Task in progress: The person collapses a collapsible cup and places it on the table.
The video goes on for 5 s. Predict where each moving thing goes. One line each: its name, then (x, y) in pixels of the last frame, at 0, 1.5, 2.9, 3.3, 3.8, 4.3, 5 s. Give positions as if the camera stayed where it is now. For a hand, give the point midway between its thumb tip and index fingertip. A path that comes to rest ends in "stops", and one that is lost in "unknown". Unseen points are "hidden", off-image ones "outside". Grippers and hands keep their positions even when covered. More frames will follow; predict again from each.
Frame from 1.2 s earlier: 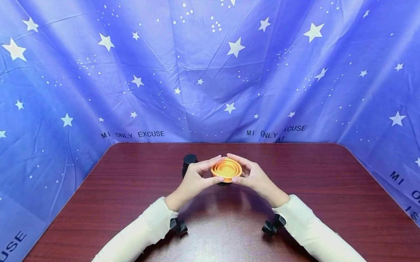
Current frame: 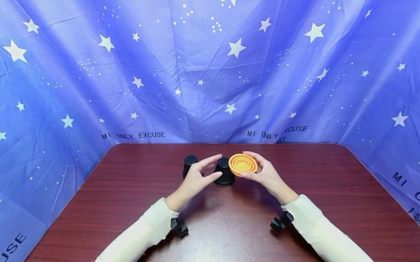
orange collapsible cup: (243, 164) (259, 170) stops
right hand: (246, 164) (261, 170) (263, 166) (249, 163) (236, 165) (237, 163) (238, 162)

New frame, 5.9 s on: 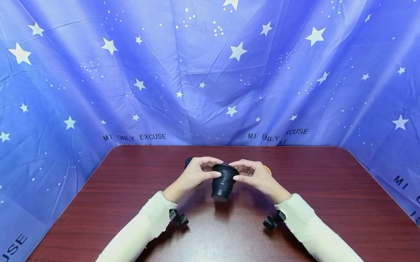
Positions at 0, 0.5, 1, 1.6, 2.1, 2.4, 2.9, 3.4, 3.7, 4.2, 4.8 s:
black collapsible cup: (224, 181) (227, 181) (228, 179) (233, 172) (232, 170) (229, 176) (231, 174) (232, 173) (229, 175) (230, 178) (232, 171)
left hand: (225, 169) (228, 171) (228, 170) (230, 166) (229, 162) (230, 165) (231, 162) (230, 164) (230, 164) (232, 168) (230, 163)
right hand: (234, 173) (234, 171) (235, 170) (241, 164) (241, 162) (238, 167) (239, 167) (242, 164) (238, 167) (236, 170) (242, 161)

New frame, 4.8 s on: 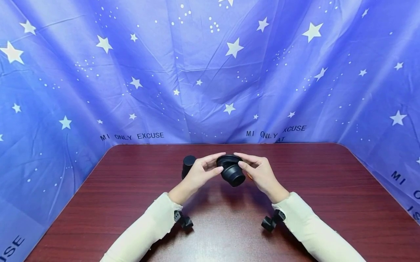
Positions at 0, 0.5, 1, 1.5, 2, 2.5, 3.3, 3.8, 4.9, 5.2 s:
right hand: (240, 159) (238, 160) (232, 166) (235, 164) (240, 160) (240, 159) (235, 164) (238, 161) stops

